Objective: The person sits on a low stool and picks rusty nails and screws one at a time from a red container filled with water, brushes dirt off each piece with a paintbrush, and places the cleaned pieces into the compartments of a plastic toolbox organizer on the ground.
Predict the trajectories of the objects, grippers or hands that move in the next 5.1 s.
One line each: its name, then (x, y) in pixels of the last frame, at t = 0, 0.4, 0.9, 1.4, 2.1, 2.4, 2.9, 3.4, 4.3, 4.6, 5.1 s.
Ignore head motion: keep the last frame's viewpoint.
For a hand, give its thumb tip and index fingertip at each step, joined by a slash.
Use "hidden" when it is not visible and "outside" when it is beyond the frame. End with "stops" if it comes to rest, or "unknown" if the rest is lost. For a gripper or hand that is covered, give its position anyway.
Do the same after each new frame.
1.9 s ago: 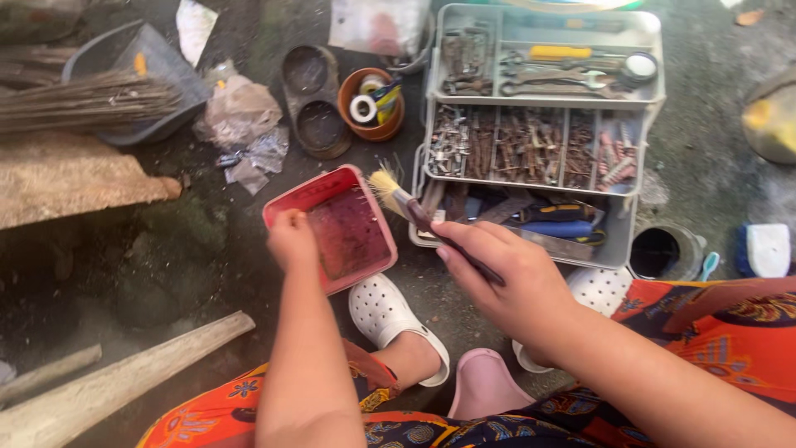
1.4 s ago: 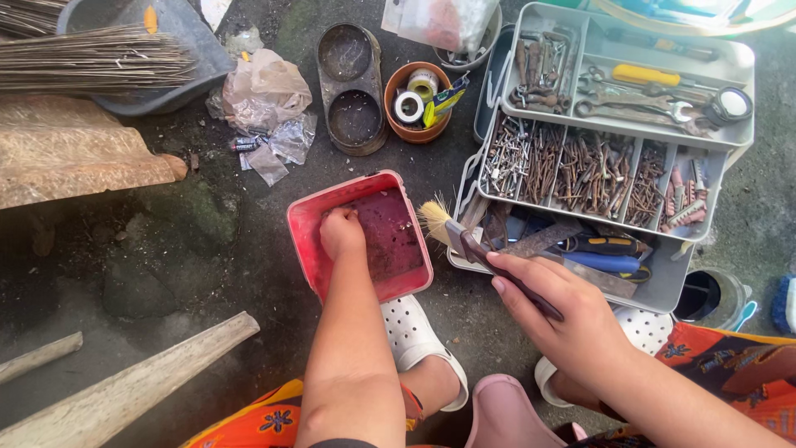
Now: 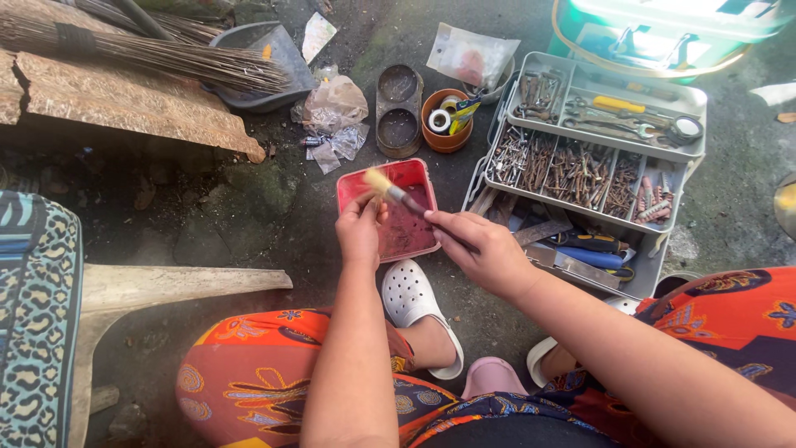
paintbrush with dark brown handle: (415, 208) (427, 228) (430, 233) (450, 211) (435, 237) (442, 233) (509, 197) (559, 160) (476, 198) (475, 212) (472, 215)
small rusty screw: (377, 198) (380, 196) (386, 197) (393, 198) (390, 196) (392, 194) (496, 205) (592, 215) hidden hidden hidden
left hand: (372, 200)/(374, 193) (377, 194)/(382, 189) (380, 190)/(389, 188) (389, 197)/(388, 182) (386, 192)/(383, 189) (387, 194)/(387, 185) (506, 212)/(505, 209) (593, 216)/(587, 214) (368, 226)/(367, 222) (377, 234)/(374, 217) (376, 227)/(374, 213)
right hand: (443, 241)/(434, 219) (443, 246)/(435, 226) (447, 248)/(441, 230) (467, 223)/(461, 206) (453, 249)/(444, 234) (459, 238)/(449, 228) (530, 237)/(526, 210) (572, 201)/(569, 173) (490, 222)/(488, 199) (488, 235)/(488, 214) (485, 237)/(485, 216)

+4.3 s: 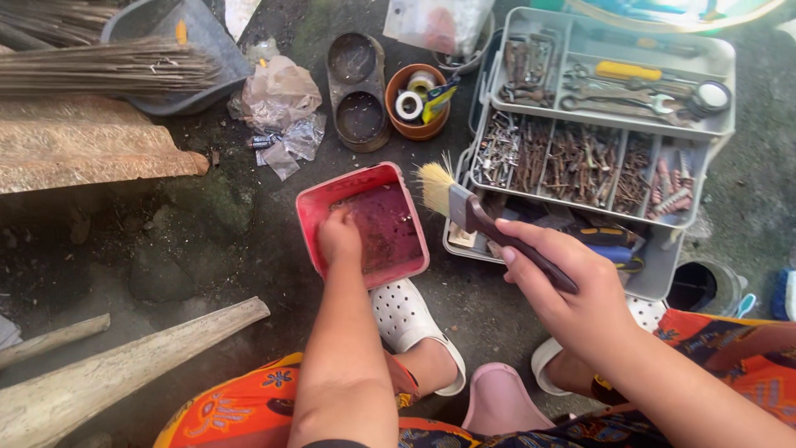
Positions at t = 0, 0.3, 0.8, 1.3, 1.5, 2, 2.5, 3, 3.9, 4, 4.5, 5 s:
paintbrush with dark brown handle: (488, 225) (485, 233) (481, 235) (477, 236) (476, 237) (464, 239) (412, 265) (426, 292) (439, 275) (438, 274) (438, 276) (523, 226)
small rusty screw: hidden hidden hidden hidden hidden (355, 214) (358, 211) (351, 213) (365, 212) (367, 217) (364, 218) (441, 192)
left hand: (349, 215)/(346, 209) (360, 223)/(354, 202) (358, 216)/(354, 199) (362, 218)/(356, 207) (364, 216)/(359, 208) (361, 211)/(357, 212) (356, 209)/(356, 204) (348, 212)/(349, 199) (366, 216)/(374, 209) (365, 214)/(376, 208) (369, 214)/(376, 206) (432, 209)/(428, 182)
right hand: (510, 260)/(505, 226) (505, 266)/(501, 235) (500, 267)/(497, 236) (498, 268)/(493, 241) (494, 268)/(490, 239) (481, 267)/(476, 239) (433, 282)/(423, 260) (450, 307)/(436, 284) (466, 293)/(453, 265) (463, 291)/(451, 266) (464, 293)/(452, 267) (530, 262)/(528, 230)

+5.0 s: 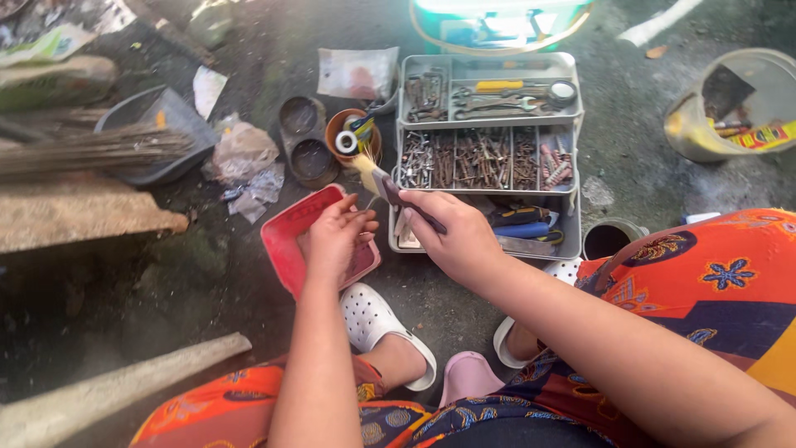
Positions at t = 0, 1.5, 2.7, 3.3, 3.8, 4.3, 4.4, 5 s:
paintbrush with dark brown handle: (394, 194) (375, 220) (370, 252) (358, 269) (340, 268) (345, 266) (356, 262) (344, 250)
thin rusty nail: hidden hidden (338, 248) (309, 250) (303, 248) (303, 248) (309, 244) (307, 243)
left hand: (363, 218)/(358, 199) (344, 278)/(342, 275) (327, 251)/(330, 250) (303, 250)/(306, 249) (297, 246)/(300, 248) (298, 245)/(299, 246) (299, 246)/(300, 246) (303, 244)/(306, 242)
right hand: (406, 220)/(400, 197) (391, 238)/(386, 217) (381, 261)/(376, 247) (363, 276)/(357, 260) (363, 278)/(352, 259) (366, 270)/(356, 255) (370, 267)/(362, 253) (367, 264)/(356, 249)

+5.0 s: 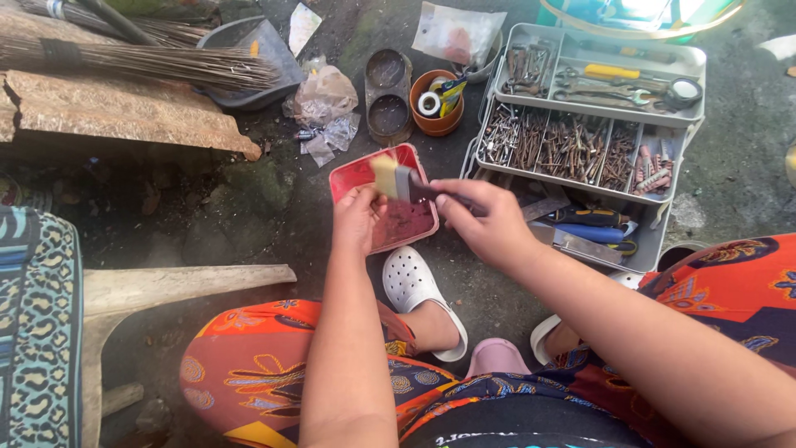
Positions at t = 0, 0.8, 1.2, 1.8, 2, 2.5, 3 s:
paintbrush with dark brown handle: (422, 189) (421, 208) (428, 219) (441, 197) (457, 174) (537, 129) (486, 154)
thin rusty nail: (374, 189) (376, 186) (371, 185) (376, 183) (435, 177) (582, 160) hidden
left hand: (370, 189)/(373, 188) (370, 186)/(373, 184) (366, 183)/(367, 183) (371, 183)/(371, 186) (439, 198)/(443, 195) (582, 160)/(580, 160) (328, 155)/(340, 164)
right hand: (441, 205)/(431, 192) (440, 218)/(433, 202) (437, 221)/(430, 205) (444, 210)/(442, 194) (474, 205)/(470, 181) (546, 166)/(545, 140) (501, 182)/(499, 156)

